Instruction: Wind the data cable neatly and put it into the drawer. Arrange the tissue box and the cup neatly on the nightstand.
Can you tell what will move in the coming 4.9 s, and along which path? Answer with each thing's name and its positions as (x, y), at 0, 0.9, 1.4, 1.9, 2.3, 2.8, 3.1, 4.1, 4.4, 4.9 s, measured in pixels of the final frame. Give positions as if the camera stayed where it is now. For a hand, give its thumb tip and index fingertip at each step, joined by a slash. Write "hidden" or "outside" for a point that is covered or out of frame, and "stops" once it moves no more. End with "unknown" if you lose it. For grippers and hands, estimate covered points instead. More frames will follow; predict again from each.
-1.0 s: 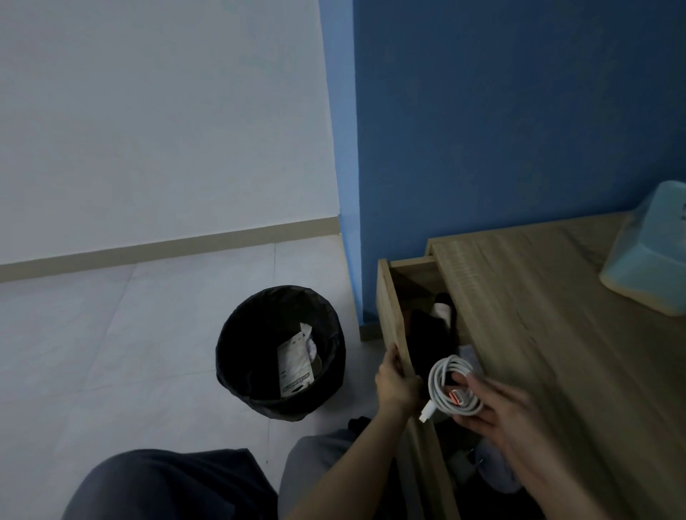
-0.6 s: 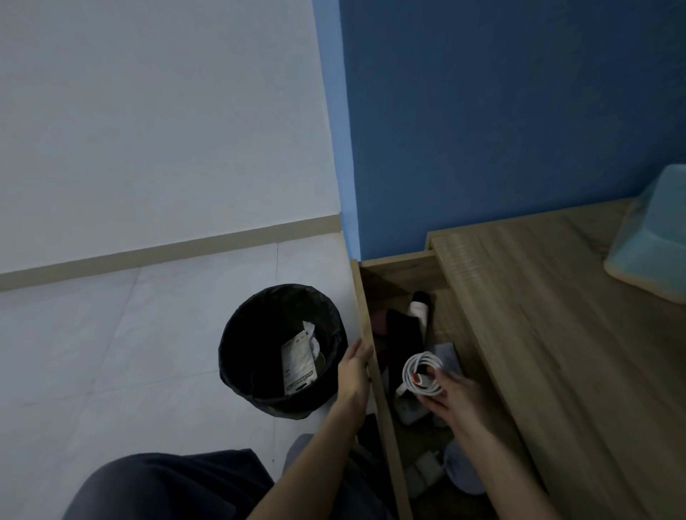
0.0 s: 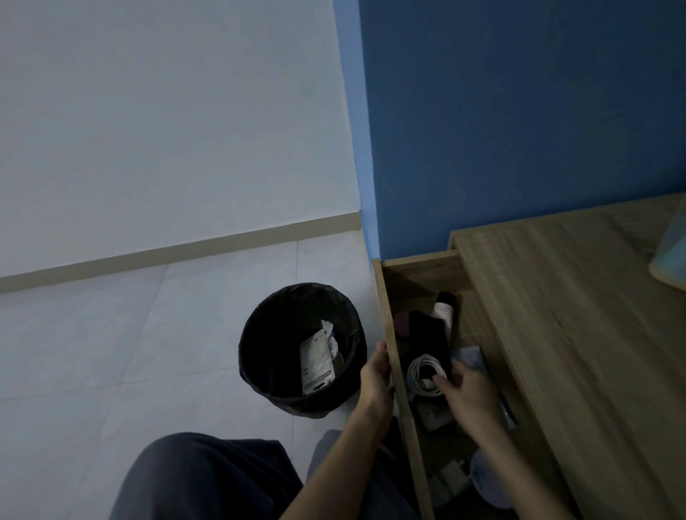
wooden nightstand drawer: (423, 375) (480, 356) stops
light blue tissue box: (672, 252) (672, 252) (672, 252) (672, 252) outside outside outside outside outside outside
left hand: (383, 347)/(411, 348) (475, 332)/(502, 332) unknown
right hand: (438, 369)/(445, 354) (545, 356)/(537, 336) unknown

